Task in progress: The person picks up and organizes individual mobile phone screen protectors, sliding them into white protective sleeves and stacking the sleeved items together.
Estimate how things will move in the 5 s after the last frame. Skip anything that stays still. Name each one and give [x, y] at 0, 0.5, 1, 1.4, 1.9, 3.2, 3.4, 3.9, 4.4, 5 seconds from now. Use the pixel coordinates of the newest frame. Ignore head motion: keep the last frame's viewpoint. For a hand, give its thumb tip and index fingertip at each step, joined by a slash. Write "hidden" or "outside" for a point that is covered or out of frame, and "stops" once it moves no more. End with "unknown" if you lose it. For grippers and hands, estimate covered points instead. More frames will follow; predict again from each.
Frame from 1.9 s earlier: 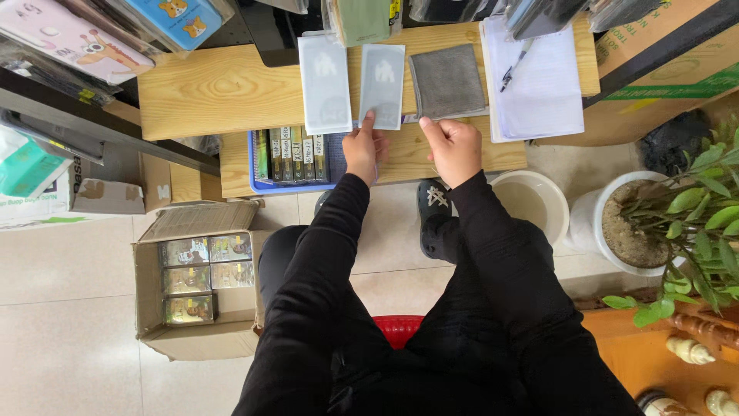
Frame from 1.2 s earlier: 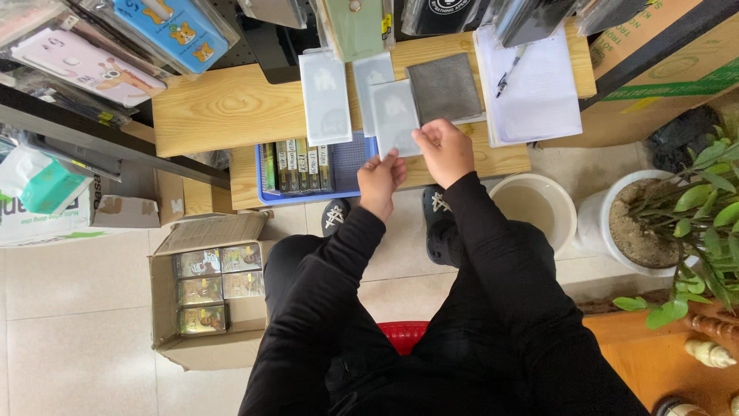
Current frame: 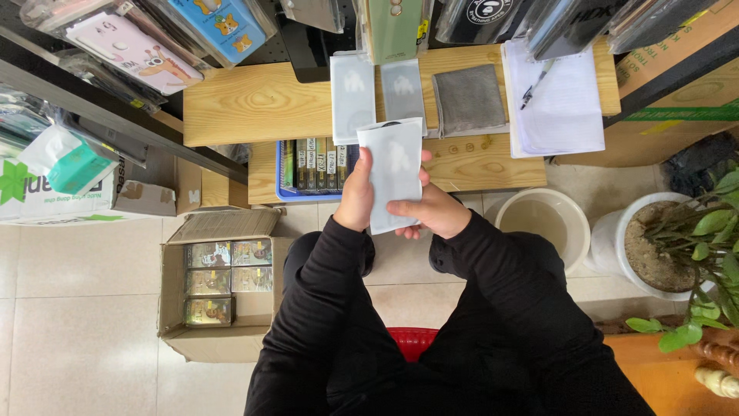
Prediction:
white translucent protective sleeve: [391, 176] [379, 178] [384, 206] [440, 244] [443, 251] [420, 229] [410, 221] [403, 215] [362, 191] [384, 202]
black glass screen protector with gorilla print: [391, 171] [378, 170] [383, 187] [442, 221] [451, 213] [420, 227] [410, 219] [406, 214] [368, 193] [388, 203]
left hand: [364, 147]/[425, 161] [344, 158]/[406, 158] [355, 186]/[416, 186] [423, 210]/[449, 213] [441, 248]/[480, 240] [389, 189]/[452, 214] [376, 191]/[440, 212] [379, 187]/[423, 189] [331, 170]/[384, 165] [347, 171]/[402, 169]
right hand: [382, 211]/[392, 222] [385, 216]/[395, 224] [396, 232]/[398, 231] [482, 190]/[422, 161] [493, 183]/[453, 150] [455, 187]/[425, 172] [448, 204]/[430, 156] [422, 228]/[406, 176] [391, 278]/[361, 237] [401, 258]/[374, 215]

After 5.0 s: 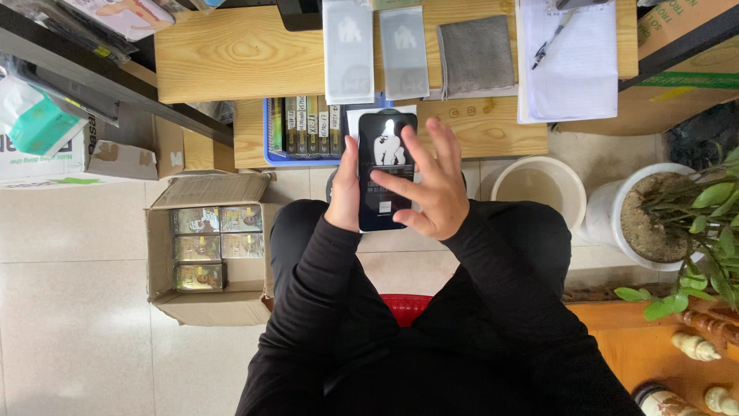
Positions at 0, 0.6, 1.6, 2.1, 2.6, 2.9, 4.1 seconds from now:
white translucent protective sleeve: [382, 169] [375, 163] [405, 183] [375, 160] [387, 170] [402, 183] [400, 174]
black glass screen protector with gorilla print: [387, 170] [382, 165] [405, 187] [378, 161] [390, 170] [405, 187] [402, 177]
left hand: [342, 134]/[403, 133] [346, 136]/[400, 132] [388, 156]/[432, 168] [345, 133]/[396, 130] [354, 127]/[409, 135] [390, 150]/[421, 161] [382, 160]/[417, 152]
right hand: [400, 230]/[372, 183] [403, 237]/[379, 180] [436, 188]/[416, 141] [385, 260]/[355, 220] [384, 237]/[360, 197] [411, 209]/[387, 164] [425, 174]/[432, 116]

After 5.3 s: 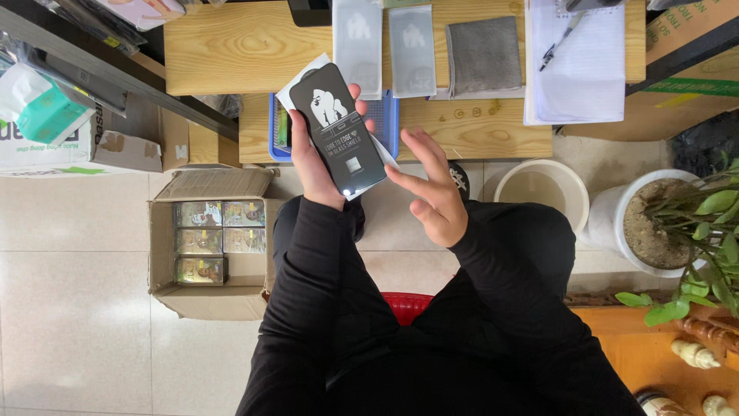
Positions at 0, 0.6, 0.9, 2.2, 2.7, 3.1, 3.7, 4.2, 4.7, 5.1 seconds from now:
white translucent protective sleeve: [335, 127] [351, 142] [359, 145] [359, 151] [397, 175] [410, 189] [412, 176] [410, 164] [381, 158] [382, 156]
black glass screen protector with gorilla print: [338, 131] [358, 138] [364, 142] [375, 147] [412, 183] [420, 191] [424, 179] [422, 170] [464, 171] [458, 177]
left hand: [296, 111]/[344, 90] [315, 117]/[343, 89] [319, 118]/[334, 89] [348, 118]/[361, 100] [394, 146]/[407, 112] [442, 190]/[437, 128] [448, 202]/[425, 112] [449, 199]/[417, 111] [394, 147]/[384, 118] [377, 137]/[392, 126]
right hand: [413, 211]/[384, 174] [389, 248]/[369, 201] [393, 242]/[373, 201] [397, 254]/[373, 213] [426, 210]/[401, 171] [444, 190]/[421, 144] [453, 170]/[431, 132] [421, 178]/[422, 133] [518, 145]/[447, 122] [511, 154]/[440, 129]

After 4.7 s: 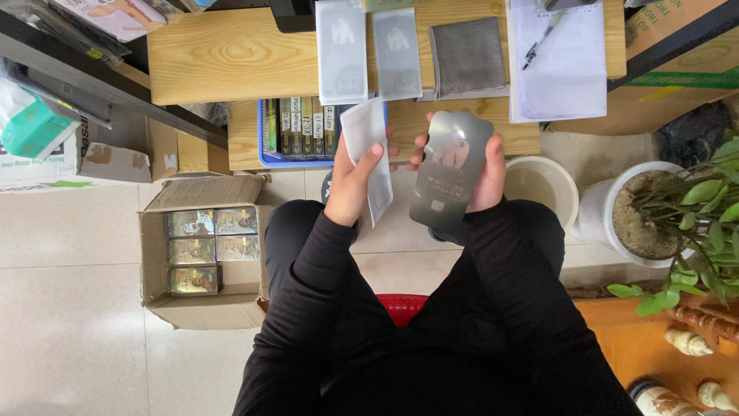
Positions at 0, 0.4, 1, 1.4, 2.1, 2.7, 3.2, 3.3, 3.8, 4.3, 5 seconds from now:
white translucent protective sleeve: [368, 161] [369, 159] [383, 166] [394, 170] [393, 167] [392, 167] [390, 177] [390, 177] [390, 176] [393, 170] [394, 166]
left hand: [380, 150]/[370, 121] [363, 140]/[378, 129] [377, 145]/[381, 163] [388, 151]/[374, 168] [385, 150]/[359, 179] [379, 148]/[355, 175] [376, 151]/[352, 179] [376, 152]/[351, 178] [378, 152]/[355, 178] [384, 148]/[367, 168] [392, 153]/[373, 166]
right hand: [501, 144]/[432, 123] [495, 153]/[425, 130] [490, 131]/[419, 136] [489, 123]/[418, 136] [473, 142]/[429, 130] [490, 128]/[424, 135] [495, 145]/[430, 125] [494, 147]/[429, 127] [495, 138]/[429, 125] [499, 136]/[434, 121] [501, 140]/[433, 123]

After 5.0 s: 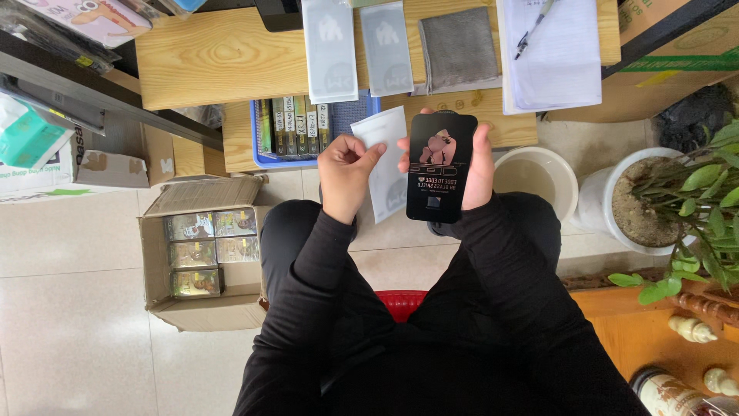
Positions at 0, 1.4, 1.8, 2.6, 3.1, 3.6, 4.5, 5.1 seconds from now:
black glass screen protector with gorilla print: [440, 166] [445, 153] [447, 154] [440, 161] [452, 155] [442, 160] [459, 149] [451, 154]
left hand: [383, 150]/[364, 163] [401, 163]/[393, 155] [398, 165]/[391, 157] [396, 168]/[395, 162] [394, 168]/[396, 164] [391, 169]/[395, 167] [391, 171]/[390, 163] [394, 176]/[394, 167]
right hand: [490, 133]/[422, 118] [481, 144]/[449, 100] [481, 145]/[450, 102] [463, 139]/[436, 106] [481, 121]/[445, 94] [465, 127]/[434, 103] [496, 110]/[455, 87] [478, 118]/[451, 92]

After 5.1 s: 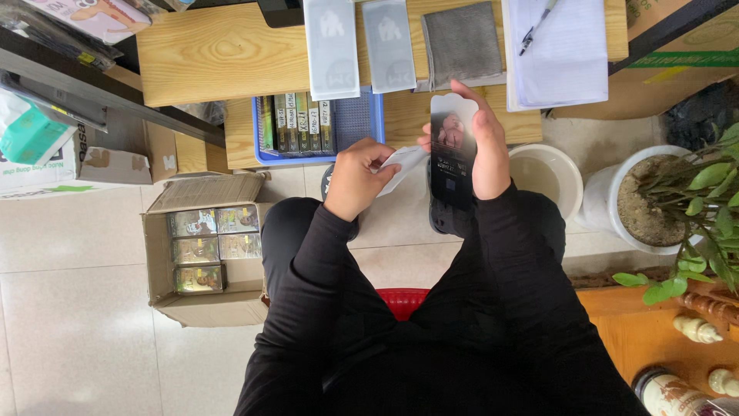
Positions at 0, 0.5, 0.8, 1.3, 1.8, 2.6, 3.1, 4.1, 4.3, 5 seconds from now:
white translucent protective sleeve: [398, 165] [392, 165] [384, 172] [387, 157] [387, 161] [400, 159] [395, 186] [393, 163] [378, 145] [399, 137]
black glass screen protector with gorilla print: [454, 151] [451, 152] [457, 146] [454, 126] [450, 128] [420, 134] [396, 178] hidden hidden hidden
left hand: [396, 173]/[396, 165] [386, 161]/[386, 132] [387, 148]/[389, 150] [396, 158]/[398, 150] [397, 159]/[400, 153] [409, 164]/[402, 164] [398, 158]/[395, 161] [389, 153]/[382, 146] [355, 136]/[349, 129] [396, 149]/[353, 140]
right hand: [481, 114]/[454, 88] [487, 111]/[447, 93] [500, 108]/[457, 92] [521, 98]/[496, 87] [505, 104]/[503, 88] [429, 135]/[443, 98] [404, 169]/[398, 134] [393, 172]/[399, 158] [407, 172]/[423, 174] [404, 150]/[445, 133]

